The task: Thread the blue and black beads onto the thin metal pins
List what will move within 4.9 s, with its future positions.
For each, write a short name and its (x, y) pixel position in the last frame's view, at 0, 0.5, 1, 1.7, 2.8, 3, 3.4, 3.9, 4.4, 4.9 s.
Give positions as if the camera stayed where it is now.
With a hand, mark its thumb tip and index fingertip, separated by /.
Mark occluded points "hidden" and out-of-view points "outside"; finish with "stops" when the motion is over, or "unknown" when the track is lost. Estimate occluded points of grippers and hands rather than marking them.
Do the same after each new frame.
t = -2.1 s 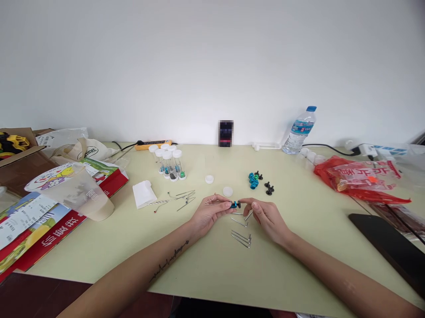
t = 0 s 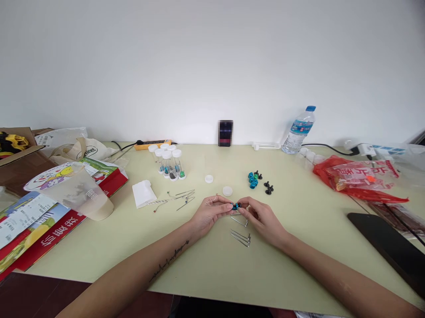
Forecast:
blue and black bead assembly on a metal pin: (236, 207) (236, 206) (236, 207) (236, 208) (235, 207) (235, 208) (238, 211) (239, 209) (237, 214) (235, 217)
left hand: (232, 206)/(231, 204) (230, 206)/(230, 203) (231, 206)/(231, 204) (232, 207)/(232, 203) (231, 206)/(233, 202) (231, 206)/(233, 202) (235, 210)/(236, 205) (236, 210)/(236, 205) (238, 212)/(240, 206) (237, 210)/(249, 212)
right hand: (241, 207)/(239, 209) (241, 207)/(237, 205) (241, 208)/(237, 205) (241, 208)/(237, 209) (242, 208)/(240, 208) (243, 208)/(241, 212) (245, 208)/(244, 216) (242, 212)/(242, 212) (238, 220)/(244, 224) (257, 196)/(249, 200)

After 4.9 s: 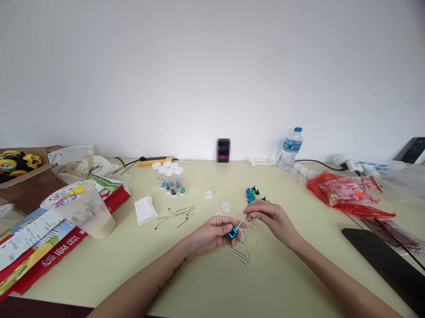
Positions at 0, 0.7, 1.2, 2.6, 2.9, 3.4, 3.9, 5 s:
blue and black bead assembly on a metal pin: (233, 233) (223, 172) hidden (204, 200) (203, 204) (206, 209) (207, 210) (202, 204)
clear plastic tube: (208, 185) hidden hidden (203, 192) (208, 201) (216, 199) (217, 200) (209, 195)
white tube cap: (226, 207) (226, 207) hidden (226, 205) (228, 193) (227, 191) (228, 192) (219, 183)
left hand: (234, 226)/(245, 227) (218, 182)/(215, 174) (211, 201)/(217, 189) (207, 194)/(205, 184) (213, 200)/(213, 186) (217, 205)/(218, 190) (218, 207)/(220, 192) (214, 201)/(214, 189)
right hand: (252, 212)/(245, 216) (249, 169)/(240, 171) (232, 202)/(215, 198) (232, 211)/(226, 204) (230, 199)/(229, 194) (230, 198)/(224, 191) (230, 200)/(222, 193) (224, 202)/(218, 176)

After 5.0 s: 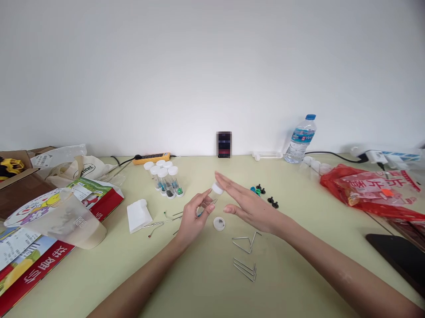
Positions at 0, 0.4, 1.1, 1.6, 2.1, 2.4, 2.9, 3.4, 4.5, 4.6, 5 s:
blue and black bead assembly on a metal pin: (199, 211) (190, 195) (184, 196) (183, 194) (184, 198) (177, 195) stops
clear plastic tube: (207, 201) (186, 187) (182, 187) (181, 185) (180, 188) (174, 186) stops
white tube cap: (217, 188) (182, 175) (177, 175) (177, 175) (175, 175) (169, 175) stops
black bead: hidden hidden hidden hidden hidden hidden hidden (264, 191) (241, 211) stops
thin bent metal pin: hidden hidden hidden hidden hidden hidden hidden hidden (187, 212) (188, 212) (197, 195)
left hand: (214, 206)/(214, 191) (191, 187)/(184, 184) (184, 187)/(173, 174) (187, 189)/(176, 175) (183, 186)/(172, 173) (177, 186)/(165, 173) (202, 203)/(198, 195) (200, 204)/(195, 211) (179, 210)/(178, 216) (181, 208)/(180, 215) (193, 201)/(193, 202)
right hand: (224, 210)/(217, 178) (231, 196)/(223, 174) (231, 200)/(220, 189) (244, 193)/(234, 182) (252, 188)/(242, 176) (255, 188)/(245, 177) (268, 179)/(263, 172) (266, 189)/(267, 191) (244, 198)/(248, 201) (246, 196)/(248, 197) (251, 193)/(250, 193)

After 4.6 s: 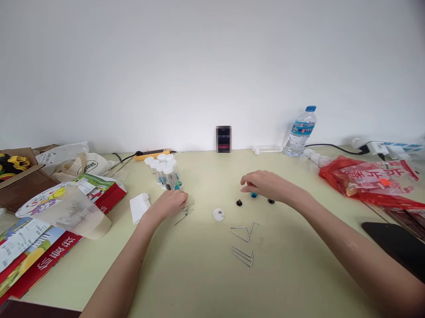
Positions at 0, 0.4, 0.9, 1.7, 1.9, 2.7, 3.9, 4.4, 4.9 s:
blue bead: hidden hidden (257, 189) (256, 188) (253, 180) (227, 208) stops
thin bent metal pin: (188, 204) (197, 188) (207, 198) (209, 200) (209, 199) (207, 200) (232, 196) stops
left hand: (181, 201)/(180, 207) (193, 194)/(193, 194) (208, 203)/(207, 198) (208, 204)/(209, 199) (206, 203)/(205, 206) (202, 201)/(204, 205) (232, 221)/(232, 202) (230, 223)/(230, 206) (223, 219)/(220, 212)
right hand: (244, 188)/(246, 189) (249, 184)/(248, 185) (264, 180)/(261, 180) (263, 188)/(263, 191) (257, 181)/(257, 186) (231, 193)/(232, 198) (236, 195)/(237, 201) (236, 200)/(237, 207) (235, 199)/(239, 204)

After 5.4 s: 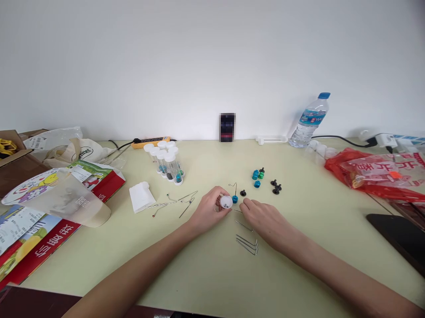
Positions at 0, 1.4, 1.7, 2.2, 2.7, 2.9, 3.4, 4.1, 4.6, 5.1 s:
blue bead: (234, 199) (234, 199) (234, 199) (234, 199) (234, 199) (234, 199) (235, 199) (226, 201) (227, 203) (226, 205)
thin bent metal pin: (236, 187) (236, 187) (236, 187) (236, 187) (236, 187) (236, 187) (235, 187) (223, 181) (226, 185) (228, 188)
silver hex key: (239, 211) (235, 207) (234, 208) (234, 209) (238, 202) (241, 199) (248, 189) (243, 206) (237, 206) (235, 208)
left hand: (230, 207)/(230, 199) (232, 209)/(232, 201) (231, 209)/(233, 203) (230, 210)/(233, 204) (234, 213)/(232, 201) (231, 217)/(230, 205) (239, 200)/(235, 199) (225, 201)/(236, 195) (229, 207)/(230, 204) (230, 210)/(231, 206)
right hand: (257, 215)/(251, 221) (249, 212)/(244, 217) (255, 214)/(246, 221) (248, 213)/(245, 223) (241, 201)/(241, 206) (244, 197)/(244, 201) (252, 193)/(251, 195) (251, 211)/(249, 211) (254, 216)/(242, 210) (255, 221)/(237, 219)

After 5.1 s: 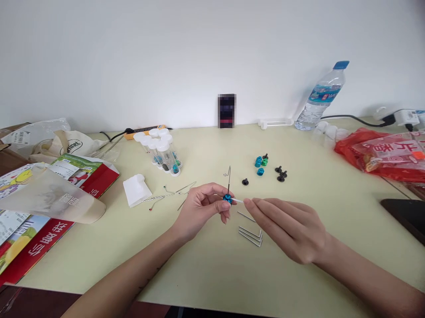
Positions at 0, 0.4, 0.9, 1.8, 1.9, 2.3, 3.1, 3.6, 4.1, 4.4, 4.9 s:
blue bead: (227, 200) (226, 199) (220, 195) stops
silver hex key: (238, 201) (237, 202) (236, 198) (235, 199) (237, 199) (234, 200) (235, 199) (234, 199) (235, 201) (231, 196) (233, 200)
left hand: (231, 203)/(232, 199) (232, 203)/(234, 201) (228, 196)/(231, 202) (229, 197)/(232, 204) (231, 198)/(233, 205) (229, 197)/(232, 204) (230, 197)/(232, 204) (230, 198)/(232, 204) (229, 199)/(232, 207) (227, 195)/(229, 202) (229, 197)/(231, 205)
right hand: (260, 214)/(240, 213) (251, 206)/(242, 208) (246, 206)/(238, 192) (247, 202)/(236, 204) (245, 200)/(236, 203) (247, 208)/(233, 201) (246, 201)/(237, 204) (248, 200)/(236, 197) (239, 201)/(230, 210) (242, 205)/(232, 200) (243, 205)/(236, 209)

